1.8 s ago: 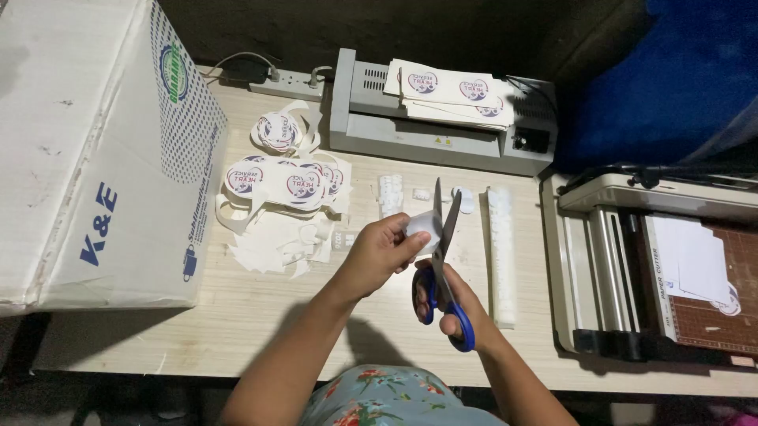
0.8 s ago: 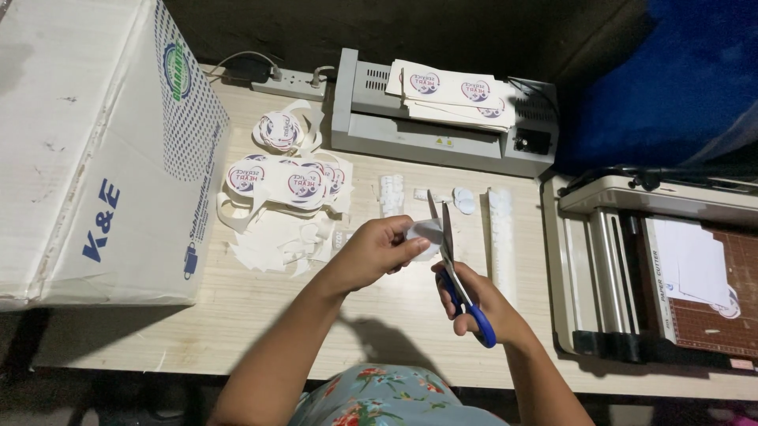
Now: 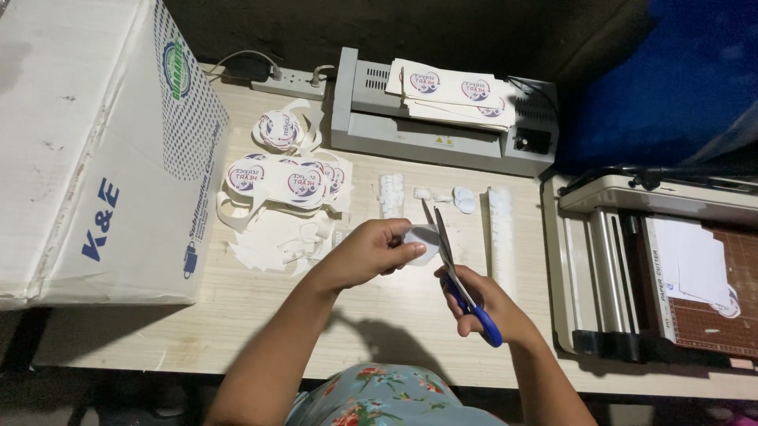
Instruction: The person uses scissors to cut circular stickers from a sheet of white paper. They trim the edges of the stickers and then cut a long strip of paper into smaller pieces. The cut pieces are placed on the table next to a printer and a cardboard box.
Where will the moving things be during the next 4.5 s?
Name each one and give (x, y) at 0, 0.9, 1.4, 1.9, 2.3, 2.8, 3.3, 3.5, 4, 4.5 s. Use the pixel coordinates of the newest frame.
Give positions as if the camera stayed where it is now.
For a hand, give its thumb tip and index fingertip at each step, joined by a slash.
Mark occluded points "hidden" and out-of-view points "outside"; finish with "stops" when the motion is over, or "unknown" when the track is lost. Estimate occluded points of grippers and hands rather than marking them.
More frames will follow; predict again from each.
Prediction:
blue-handled scissors: (450, 267) (430, 272) (433, 272) (437, 264) (440, 257) (441, 259) (441, 259) (443, 259) (449, 260) (444, 265)
small round white sticker: (422, 243) (413, 230) (423, 230) (427, 225) (430, 217) (431, 217) (430, 217) (428, 219) (433, 222) (437, 221)
left hand: (422, 249)/(419, 255) (422, 235)/(422, 238) (431, 236)/(429, 251) (434, 232)/(431, 245) (438, 224)/(433, 240) (439, 225)/(435, 240) (437, 227)/(436, 235) (436, 225)/(436, 233) (439, 228)/(441, 236) (443, 230)/(440, 241)
right hand: (461, 332)/(434, 276) (420, 327)/(413, 276) (442, 331)/(412, 270) (444, 322)/(419, 257) (447, 317)/(420, 254) (445, 316)/(420, 258) (442, 316)/(420, 255) (441, 316)/(423, 258) (450, 319)/(428, 261) (455, 335)/(422, 253)

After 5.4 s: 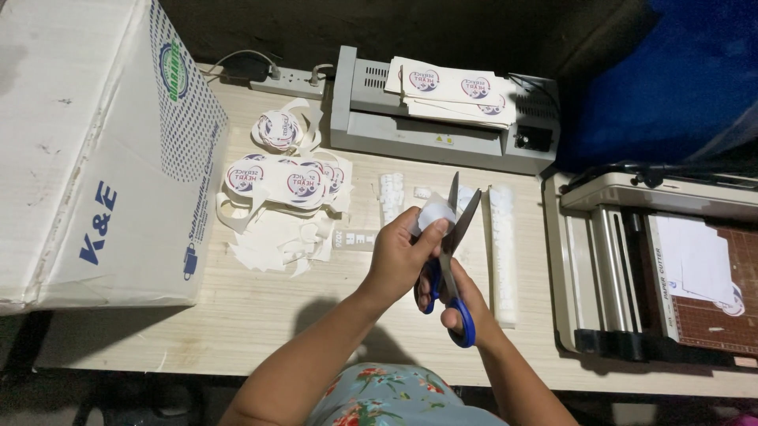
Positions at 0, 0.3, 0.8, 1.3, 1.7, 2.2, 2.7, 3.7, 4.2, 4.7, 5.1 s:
blue-handled scissors: (445, 258) (444, 259) (445, 258) (454, 256) (455, 255) (447, 259) (454, 258) (452, 253) (458, 252) stops
left hand: (443, 225)/(440, 235) (444, 225)/(436, 240) (441, 224)/(440, 234) (443, 226)/(451, 224) (443, 227)/(451, 223) (445, 229)/(445, 239) (446, 232)/(445, 241) (444, 225)/(439, 234) (443, 230)/(440, 236) (439, 232)/(441, 237) (446, 229)/(446, 237)
right hand: (457, 321)/(426, 250) (452, 318)/(419, 260) (456, 320)/(426, 249) (470, 328)/(428, 255) (466, 326)/(429, 255) (462, 322)/(426, 256) (460, 325)/(426, 258) (468, 314)/(431, 257) (470, 319)/(435, 257) (473, 318)/(447, 260) (478, 312)/(438, 262)

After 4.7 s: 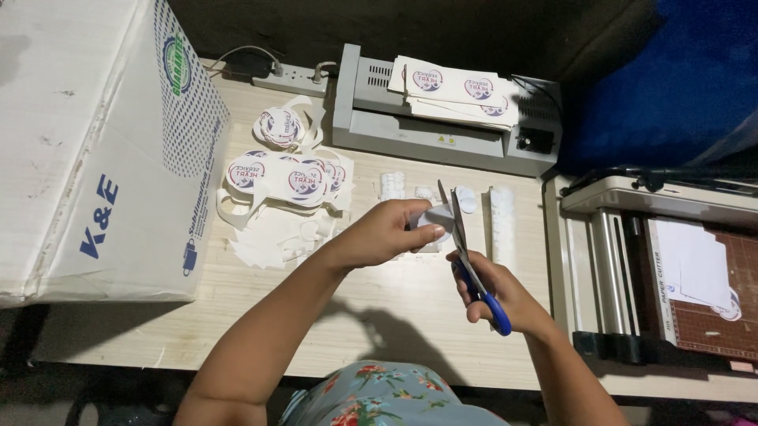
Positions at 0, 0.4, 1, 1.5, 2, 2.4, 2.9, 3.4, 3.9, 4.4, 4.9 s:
blue-handled scissors: (463, 254) (460, 252) (470, 255) (458, 250) (445, 251) (452, 253) (453, 254) (462, 251) (461, 253) (464, 255) (479, 261)
small round white sticker: (436, 222) (441, 222) (437, 224) (436, 216) (436, 202) (445, 210) (445, 213) (448, 212) (449, 214) (452, 220) (454, 223)
left hand: (441, 232)/(442, 236) (448, 229)/(448, 237) (442, 234)/(432, 239) (441, 232)/(445, 221) (444, 209)/(441, 219) (452, 219)/(449, 231) (452, 219)/(449, 233) (452, 220)/(452, 227) (455, 223)/(451, 233) (456, 228)/(448, 239) (456, 237)/(449, 246)
right hand: (474, 317)/(447, 260) (479, 312)/(438, 262) (480, 317)/(455, 260) (464, 307)/(440, 258) (441, 307)/(426, 252) (449, 314)/(431, 259) (461, 313)/(430, 260) (463, 316)/(443, 250) (469, 317)/(436, 251) (473, 323)/(438, 253) (486, 329)/(456, 264)

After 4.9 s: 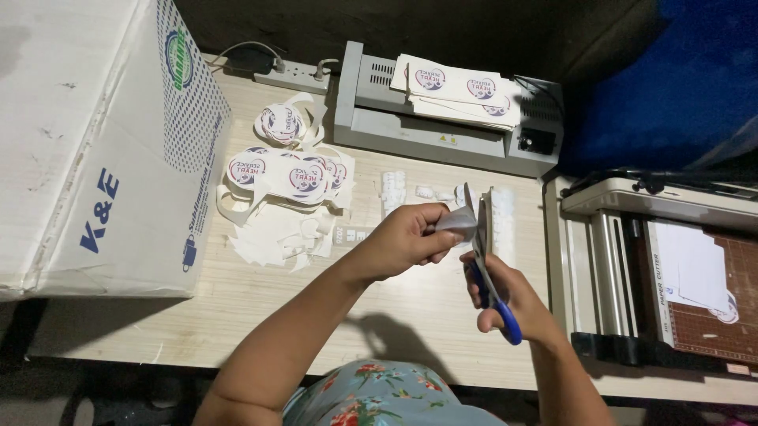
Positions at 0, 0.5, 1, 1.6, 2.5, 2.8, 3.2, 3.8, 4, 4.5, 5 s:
blue-handled scissors: (481, 260) (458, 261) (452, 259) (452, 259) (468, 258) (466, 259) (464, 257) (469, 262) stops
small round white sticker: (457, 222) (442, 222) (444, 212) (447, 213) (449, 219) (449, 220) (450, 220) (447, 223) (447, 226) (448, 228) (444, 233)
left hand: (459, 237)/(452, 245) (457, 224)/(452, 226) (454, 222)/(442, 236) (454, 222)/(445, 239) (454, 227)/(446, 241) (454, 226)/(447, 239) (455, 228)/(443, 243) (452, 231)/(444, 241) (454, 234)/(443, 246) (454, 235)/(439, 247) (448, 242)/(437, 249)
right hand: (488, 328)/(457, 263) (462, 327)/(435, 263) (462, 321)/(431, 257) (457, 317)/(430, 265) (476, 326)/(445, 258) (474, 324)/(445, 259) (475, 324)/(441, 259) (479, 326)/(448, 266) (480, 329)/(444, 262) (479, 329)/(442, 263) (483, 331)/(454, 267)

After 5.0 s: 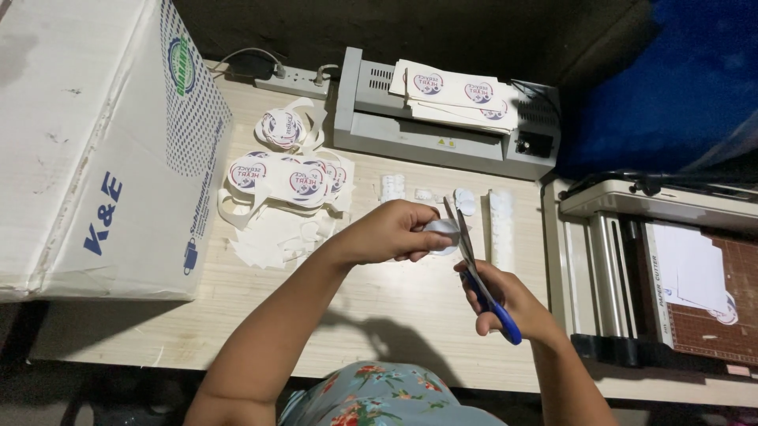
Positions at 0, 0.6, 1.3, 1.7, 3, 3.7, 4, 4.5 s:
blue-handled scissors: (469, 265) (450, 267) (452, 269) (460, 271) (461, 275) (458, 275) (462, 274) (466, 279)
left hand: (446, 243)/(436, 250) (446, 228)/(446, 241) (448, 234)/(444, 255) (448, 236)/(449, 253) (445, 247)/(439, 264) (452, 248)/(445, 266) (449, 250)/(440, 268) (441, 256)/(431, 268)
right hand: (481, 332)/(453, 269) (450, 319)/(431, 265) (458, 327)/(431, 271) (459, 330)/(438, 267) (466, 340)/(439, 276) (470, 337)/(434, 274) (469, 337)/(441, 274) (483, 342)/(449, 281)

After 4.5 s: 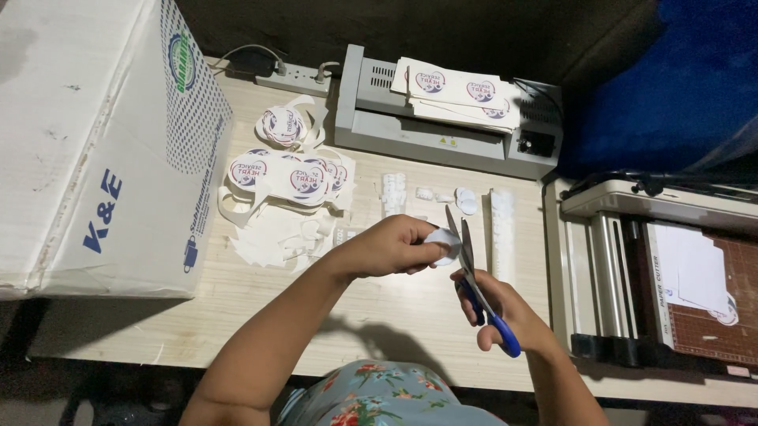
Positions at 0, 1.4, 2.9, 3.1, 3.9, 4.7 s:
blue-handled scissors: (469, 277) (454, 269) (480, 242) (479, 245) (490, 198) (471, 218)
small round white sticker: (443, 245) (436, 231) (442, 238) (441, 264) hidden (465, 206)
long strip with white lettering: (386, 239) (386, 239) (386, 239) (386, 239) (394, 246) (404, 232)
left hand: (444, 254)/(434, 266) (441, 234)/(438, 244) (446, 237)/(448, 238) (444, 269)/(437, 267) (424, 260)/(424, 236) (439, 288)/(428, 274)
right hand: (485, 341)/(451, 279) (459, 324)/(435, 273) (461, 269)/(459, 238) (451, 269)/(461, 246) (483, 218)/(493, 202) (445, 238)/(455, 221)

